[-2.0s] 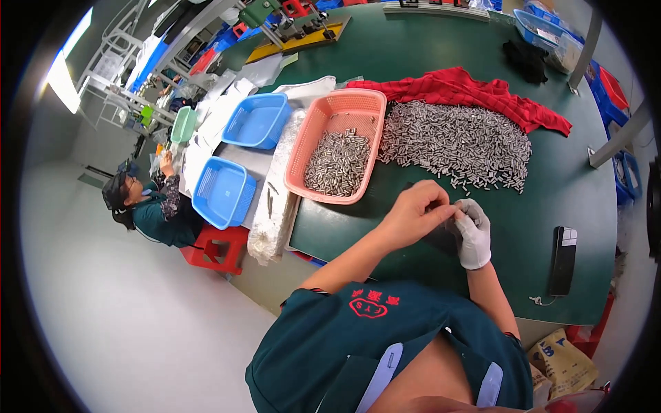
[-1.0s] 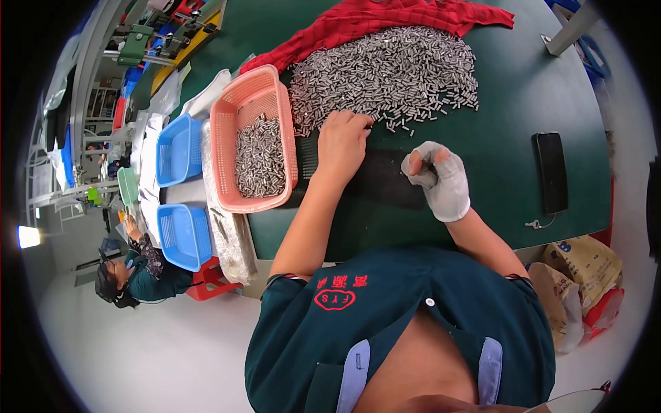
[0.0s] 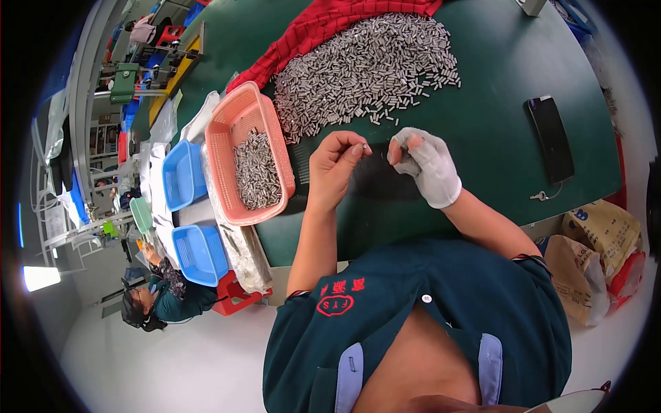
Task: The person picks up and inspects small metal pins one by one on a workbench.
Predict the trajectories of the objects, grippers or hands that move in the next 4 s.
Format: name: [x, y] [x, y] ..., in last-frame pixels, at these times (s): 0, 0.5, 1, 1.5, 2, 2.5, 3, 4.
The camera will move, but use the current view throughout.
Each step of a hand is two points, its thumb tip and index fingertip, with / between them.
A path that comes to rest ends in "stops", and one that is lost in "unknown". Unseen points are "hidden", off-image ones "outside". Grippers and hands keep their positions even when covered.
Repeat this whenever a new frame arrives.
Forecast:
small metal pin: [367, 148] [371, 156] [373, 156] [373, 156] [371, 157] [386, 167] stops
left hand: [360, 147]/[361, 140] [364, 156]/[364, 152] [364, 156]/[363, 155] [365, 156]/[364, 154] [367, 158]/[365, 155] [380, 171]/[380, 168] stops
right hand: [409, 136]/[396, 158] [378, 157]/[378, 153] [376, 159]/[377, 155] [375, 159]/[377, 155] [385, 148]/[383, 145] [433, 105]/[418, 138] [432, 104]/[418, 132] [410, 112]/[398, 149]

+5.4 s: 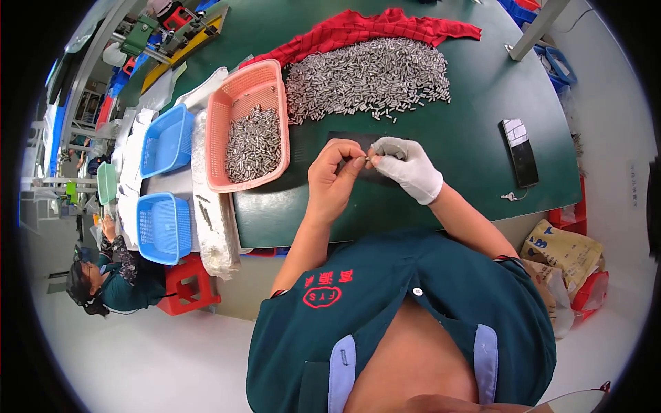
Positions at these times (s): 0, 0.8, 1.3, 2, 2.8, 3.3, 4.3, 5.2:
small metal pin: [367, 158] [389, 152] [381, 150] [348, 133] hidden hidden hidden hidden
small metal pin: hidden hidden hidden hidden hidden hidden [375, 136] [373, 161]
left hand: [362, 160]/[360, 157] [380, 154]/[381, 155] [372, 153]/[373, 153] [349, 151]/[349, 151] [354, 143]/[351, 141] [375, 127]/[375, 123] [370, 135]/[372, 131] [368, 164]/[368, 155]
right hand: [372, 159]/[368, 160] [396, 149]/[390, 150] [387, 147]/[382, 146] [347, 129]/[351, 130] [435, 111]/[408, 137] [424, 135]/[398, 153] [423, 124]/[404, 146] [431, 114]/[411, 135]

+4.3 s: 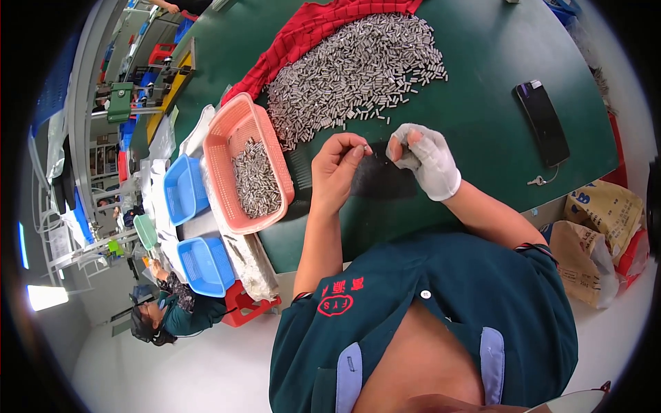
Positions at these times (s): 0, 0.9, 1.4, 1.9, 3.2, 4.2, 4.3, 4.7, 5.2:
thin flat metal tool: hidden hidden [389, 154] [388, 153] hidden hidden hidden hidden [405, 147]
small metal pin: [368, 148] [376, 168] [378, 168] hidden [363, 169] [359, 180] [356, 179] hidden hidden
left hand: [362, 148]/[363, 142] [373, 172]/[370, 164] [373, 173]/[372, 168] unknown
right hand: [412, 130]/[398, 156] [420, 112]/[404, 141] [420, 98]/[405, 131] [419, 99]/[406, 130] [393, 128]/[386, 151] [362, 179]/[359, 182] [360, 179]/[358, 181] [382, 156]/[380, 161] [420, 108]/[416, 121]

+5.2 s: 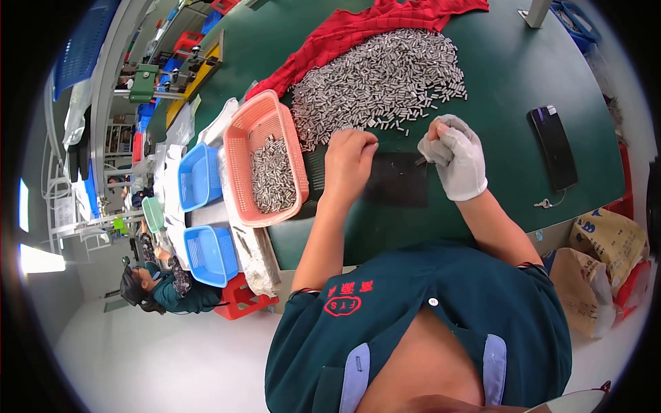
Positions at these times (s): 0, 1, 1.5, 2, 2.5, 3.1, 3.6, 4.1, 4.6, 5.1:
thin flat metal tool: [421, 161] [420, 166] [419, 169] hidden hidden [414, 169] [405, 162] [402, 166] stops
small metal pin: hidden [383, 140] [381, 145] [379, 151] [379, 157] [386, 175] [390, 179] stops
left hand: [372, 145]/[370, 141] [378, 144]/[374, 139] [378, 141]/[375, 138] [376, 151]/[375, 145] [372, 159]/[371, 156] [384, 179]/[383, 170] [383, 182]/[384, 178] unknown
right hand: [439, 126]/[434, 138] [430, 134]/[425, 140] [427, 135]/[422, 142] [421, 138]/[419, 150] [416, 142]/[414, 154] [427, 137]/[421, 144] [450, 110]/[426, 141] [440, 113]/[422, 145] [433, 115]/[418, 146] [424, 124]/[411, 156]

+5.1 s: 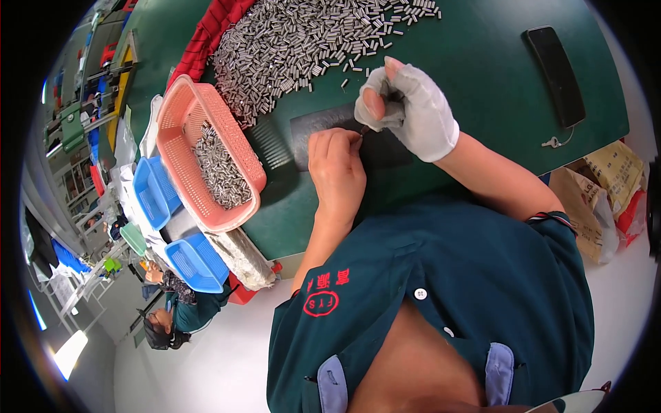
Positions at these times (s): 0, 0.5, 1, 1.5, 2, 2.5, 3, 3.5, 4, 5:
thin flat metal tool: [367, 127] hidden hidden hidden hidden hidden hidden hidden hidden [508, 350]
small metal pin: [362, 135] [345, 144] [324, 155] [334, 160] hidden hidden hidden hidden hidden hidden
small metal pin: hidden hidden hidden hidden hidden hidden [328, 103] [328, 122] [335, 128] [346, 139]
left hand: [354, 142]/[355, 139] [352, 137]/[352, 136] [324, 156]/[317, 156] [331, 163]/[322, 164] [218, 184]/[213, 182] [314, 87]/[306, 88] [321, 105]/[321, 100] [322, 123]/[320, 118] [329, 144]/[327, 140] [344, 140]/[339, 130]
right hand: [389, 58]/[379, 105] [377, 72]/[371, 120] [341, 160]/[339, 156] [340, 161]/[337, 161] [357, 124]/[355, 126] [373, 106]/[370, 111] [377, 102]/[374, 109] [367, 109]/[369, 118] [482, 380]/[432, 332] outside/[458, 342]

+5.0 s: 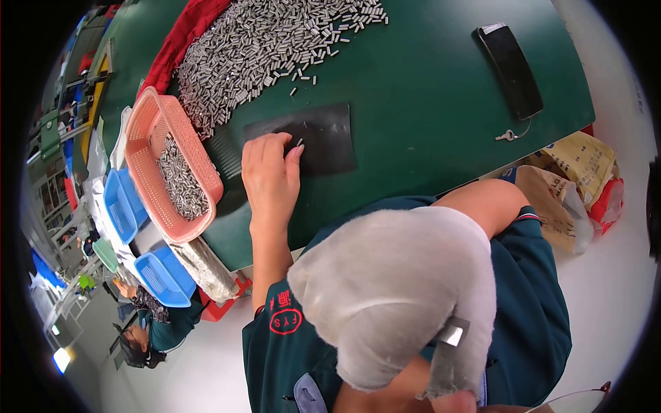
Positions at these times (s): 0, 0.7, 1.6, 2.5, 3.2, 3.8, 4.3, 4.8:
thin flat metal tool: [452, 332] [312, 121] [311, 123] hidden hidden hidden hidden hidden
small metal pin: [299, 142] [314, 137] [314, 137] hidden [277, 151] [286, 154] [284, 155] hidden
left hand: [298, 144]/[293, 134] [310, 142]/[307, 138] [308, 141]/[308, 139] [311, 141]/[311, 141] [274, 151]/[269, 151] [283, 155]/[274, 155] [280, 157]/[271, 158] [188, 167]/[184, 165]
right hand: outside/[395, 325] [366, 26]/[347, 90] [346, 42]/[340, 94] [324, 73]/[323, 115] [288, 148]/[289, 147] [290, 152]/[290, 155] [288, 157]/[288, 156] [318, 90]/[317, 101]

